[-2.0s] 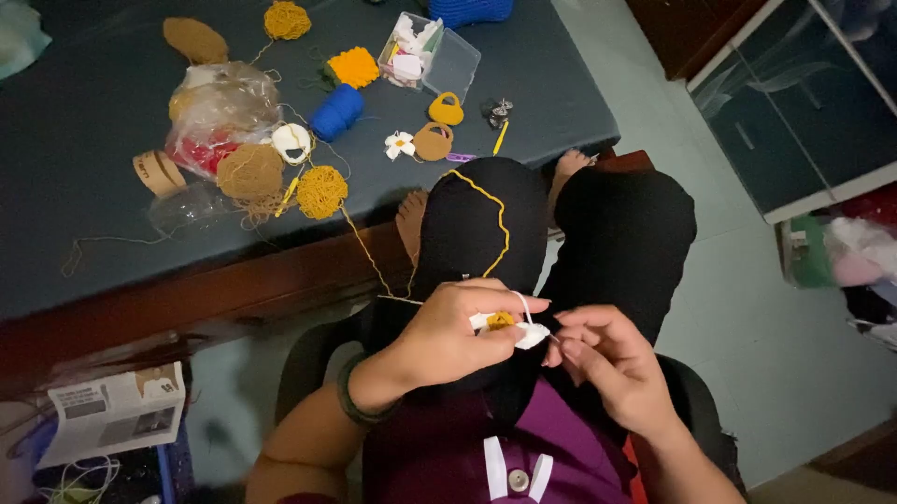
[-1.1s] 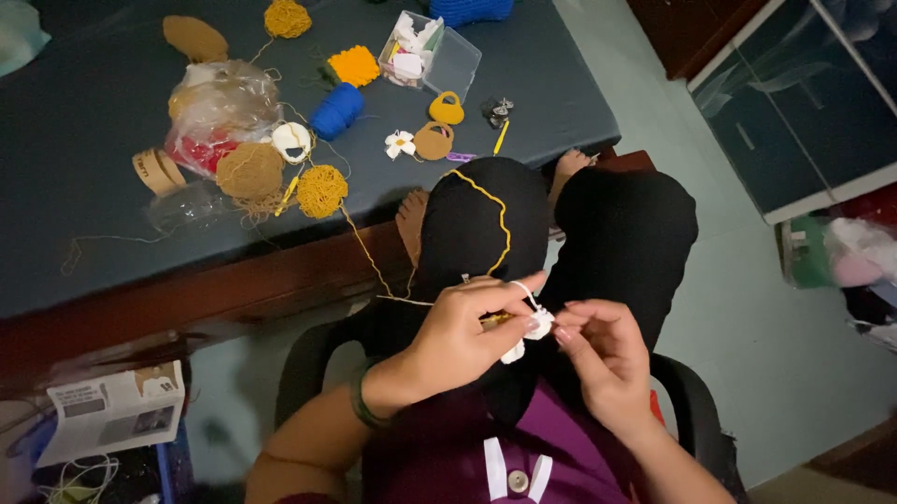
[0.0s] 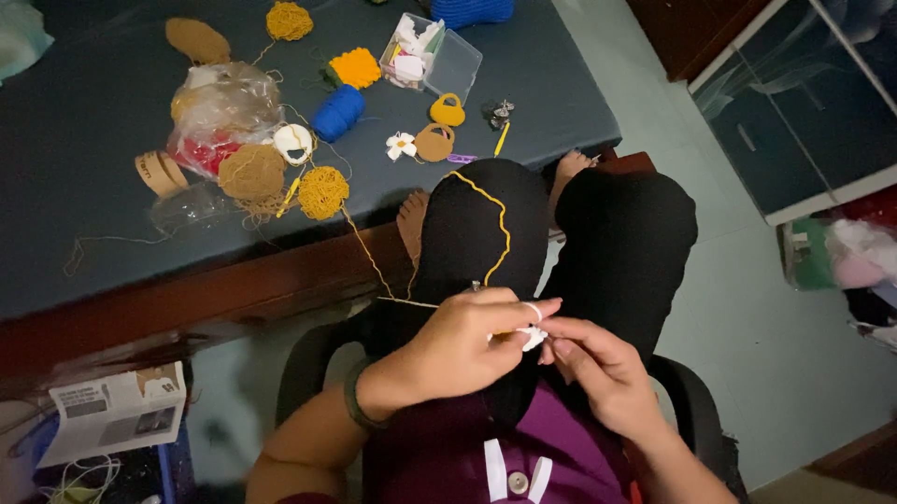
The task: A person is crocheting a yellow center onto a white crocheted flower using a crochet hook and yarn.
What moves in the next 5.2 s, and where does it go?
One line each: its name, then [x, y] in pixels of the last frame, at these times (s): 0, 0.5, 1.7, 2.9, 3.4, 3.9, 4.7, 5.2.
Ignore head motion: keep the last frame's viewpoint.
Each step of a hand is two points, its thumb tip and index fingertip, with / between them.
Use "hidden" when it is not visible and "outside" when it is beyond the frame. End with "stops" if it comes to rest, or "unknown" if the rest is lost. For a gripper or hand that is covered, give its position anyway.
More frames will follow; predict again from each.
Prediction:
white and yellow crocheted flower: [527, 336] [521, 326] [524, 324] [510, 337] [513, 342] [509, 337] [514, 340] [519, 330]
yellow-handled crochet hook: [555, 337] [564, 328] [564, 321] [570, 341] [567, 339] [573, 347] [562, 342] [564, 343]
left hand: [532, 331]/[545, 327] [522, 324]/[520, 337] [527, 324]/[522, 332] [511, 337]/[549, 304] [517, 345]/[551, 303] [513, 339]/[550, 303] [540, 345]/[544, 333] [537, 341]/[556, 303]
right hand: [561, 345]/[537, 325] [567, 341]/[574, 318] [567, 331]/[566, 313] [571, 354]/[578, 324] [565, 352]/[575, 323] [574, 358]/[577, 327] [569, 347]/[551, 324] [571, 347]/[555, 321]

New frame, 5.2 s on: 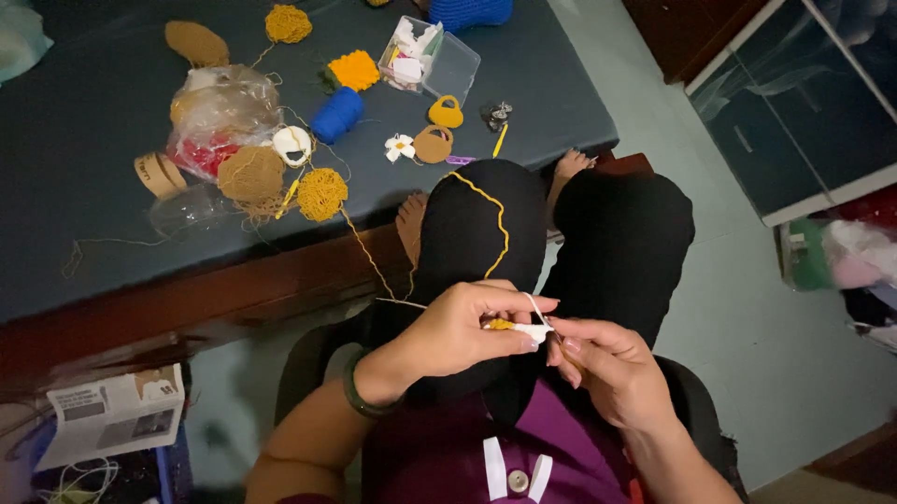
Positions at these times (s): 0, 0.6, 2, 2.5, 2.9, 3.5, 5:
left hand: [536, 342]/[554, 304] [533, 334]/[542, 327] [521, 325]/[546, 307] [524, 325]/[542, 309] [520, 323]/[545, 302] [502, 328]/[537, 315] [537, 324]/[550, 293]
right hand: [569, 347]/[553, 322] [564, 344]/[546, 323] [586, 353]/[541, 329] [577, 343]/[543, 324] [575, 346]/[543, 325] [579, 339]/[551, 316] [576, 335]/[554, 318]

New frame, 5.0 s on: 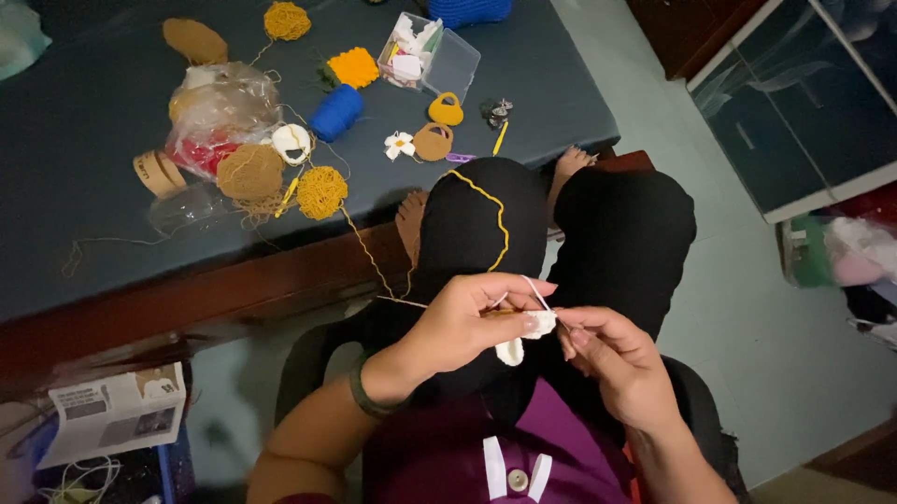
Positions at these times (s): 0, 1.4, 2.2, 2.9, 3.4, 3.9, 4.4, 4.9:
left hand: [538, 324]/[551, 292] [528, 332]/[538, 328] [526, 324]/[544, 312] [529, 323]/[548, 305] [530, 323]/[547, 310] [532, 322]/[545, 304] [537, 323]/[550, 297] [518, 322]/[532, 323]

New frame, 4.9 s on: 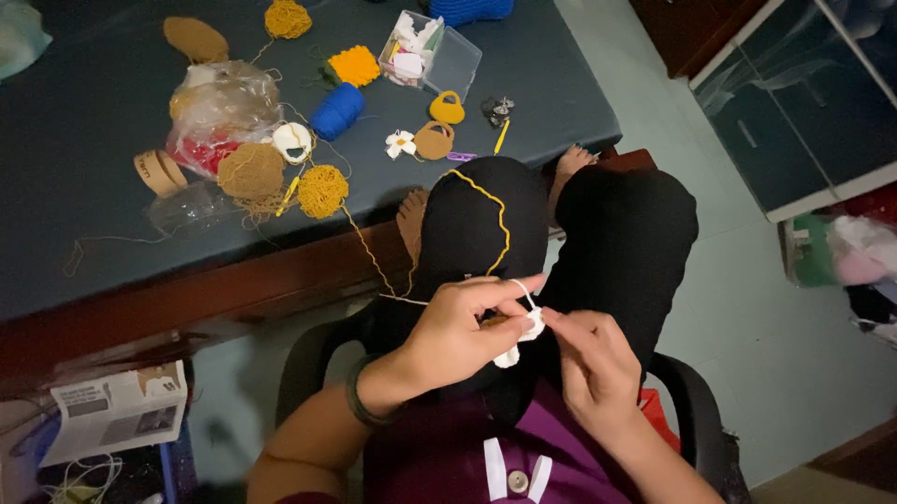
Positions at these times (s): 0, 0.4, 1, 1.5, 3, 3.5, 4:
yellow-handled crochet hook: [561, 325] [557, 328] [563, 330] [574, 329] [562, 324] [558, 335] [583, 330]
left hand: [519, 320]/[533, 321] [512, 323]/[514, 334] [523, 326]/[538, 322] [528, 324]/[550, 300] [518, 317]/[545, 292] [526, 328]/[551, 301] [525, 324]/[541, 315]
right hand: [568, 336]/[548, 317] [561, 343]/[538, 323] [580, 346]/[549, 328] [585, 337]/[551, 321] [570, 339]/[546, 318] [565, 344]/[550, 320] [592, 338]/[556, 325]

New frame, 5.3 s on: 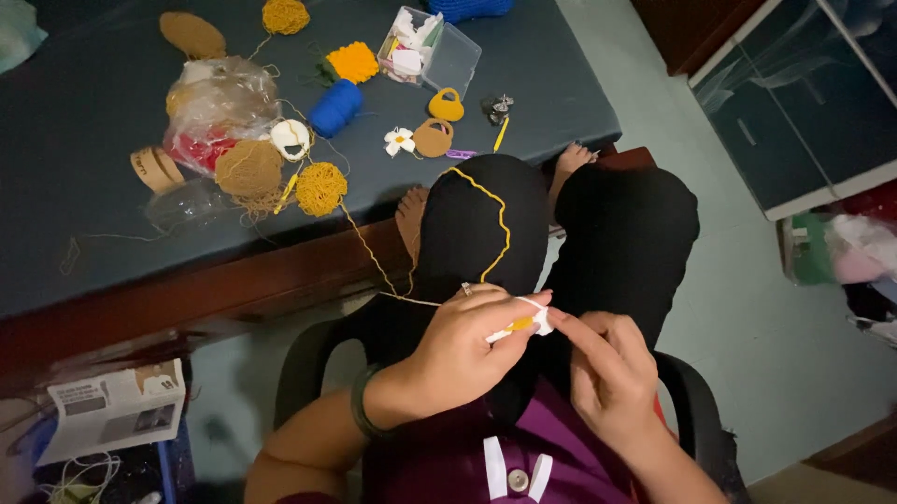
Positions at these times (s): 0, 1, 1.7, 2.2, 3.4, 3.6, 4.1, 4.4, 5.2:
white and yellow crocheted flower: [523, 325] [522, 321] [525, 335] [515, 363] [516, 327] [520, 327] stops
yellow-handled crochet hook: [568, 321] hidden [568, 339] [572, 364] [587, 334] [582, 330] [576, 330] [574, 331] hidden
left hand: [526, 322]/[545, 312] [531, 326]/[549, 298] [528, 336]/[544, 331] [548, 385]/[551, 306] [522, 328]/[548, 291] [531, 326]/[553, 296] [520, 331]/[549, 299] stops
right hand: [586, 335]/[558, 314] [578, 332]/[560, 312] [576, 348]/[550, 321] [586, 379]/[555, 355] [598, 337]/[554, 321] [593, 344]/[557, 321] [587, 342]/[555, 322] [590, 343]/[554, 322] [578, 342]/[551, 322]

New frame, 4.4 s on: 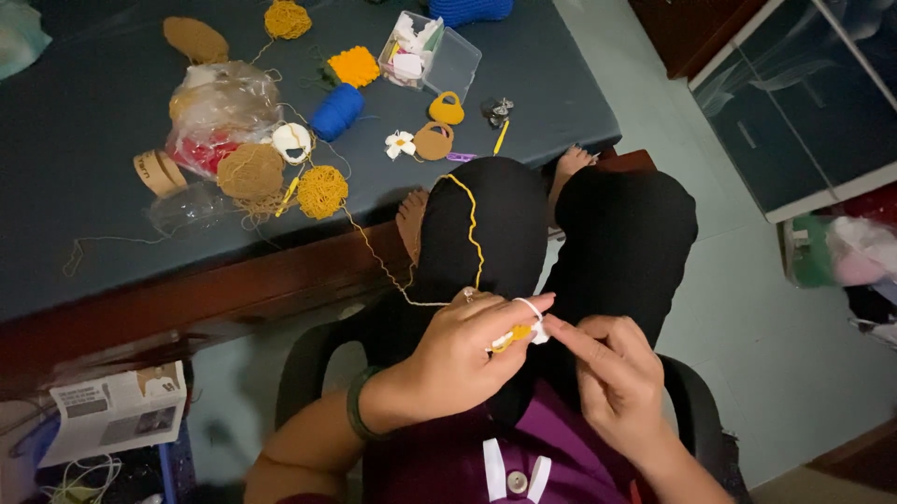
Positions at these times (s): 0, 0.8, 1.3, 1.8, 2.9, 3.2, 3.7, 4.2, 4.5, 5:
white and yellow crocheted flower: [520, 335] [522, 333] [537, 321] [513, 320] [518, 329] [519, 329] [533, 323] [516, 323] [516, 321] [523, 326]
right hand: [589, 344]/[554, 322] [577, 343]/[550, 322] [565, 333]/[557, 320] [581, 334]/[550, 316] [607, 343]/[554, 329] [591, 339]/[554, 323] [571, 338]/[554, 322] [581, 334]/[551, 317] [573, 337]/[548, 317] [563, 342]/[544, 315]

